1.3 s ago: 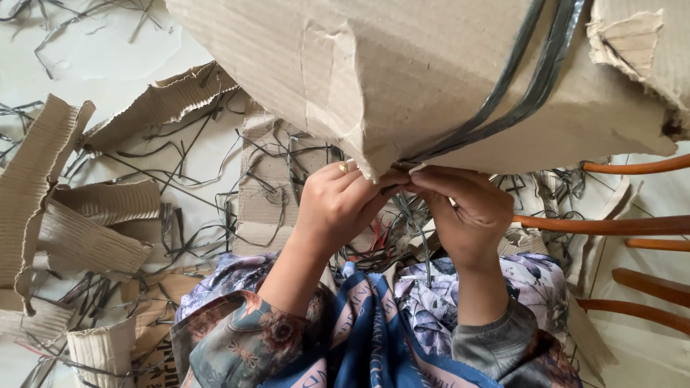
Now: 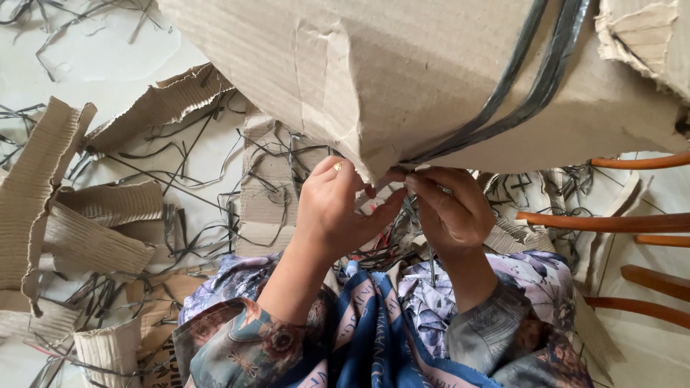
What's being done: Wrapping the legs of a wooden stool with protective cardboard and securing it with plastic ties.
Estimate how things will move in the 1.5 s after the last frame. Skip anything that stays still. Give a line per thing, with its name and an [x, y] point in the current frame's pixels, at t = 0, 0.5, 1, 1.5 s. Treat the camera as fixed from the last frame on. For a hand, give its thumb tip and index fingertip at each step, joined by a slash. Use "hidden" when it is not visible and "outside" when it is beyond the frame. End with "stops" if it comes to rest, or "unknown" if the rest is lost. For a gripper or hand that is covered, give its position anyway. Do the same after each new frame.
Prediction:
left hand: [409, 179]/[365, 188] [395, 169]/[385, 177] [406, 188]/[364, 158] [397, 191]/[351, 168]
right hand: [409, 173]/[408, 178] [415, 170]/[408, 172] [412, 180]/[407, 175] [405, 187]/[404, 182]

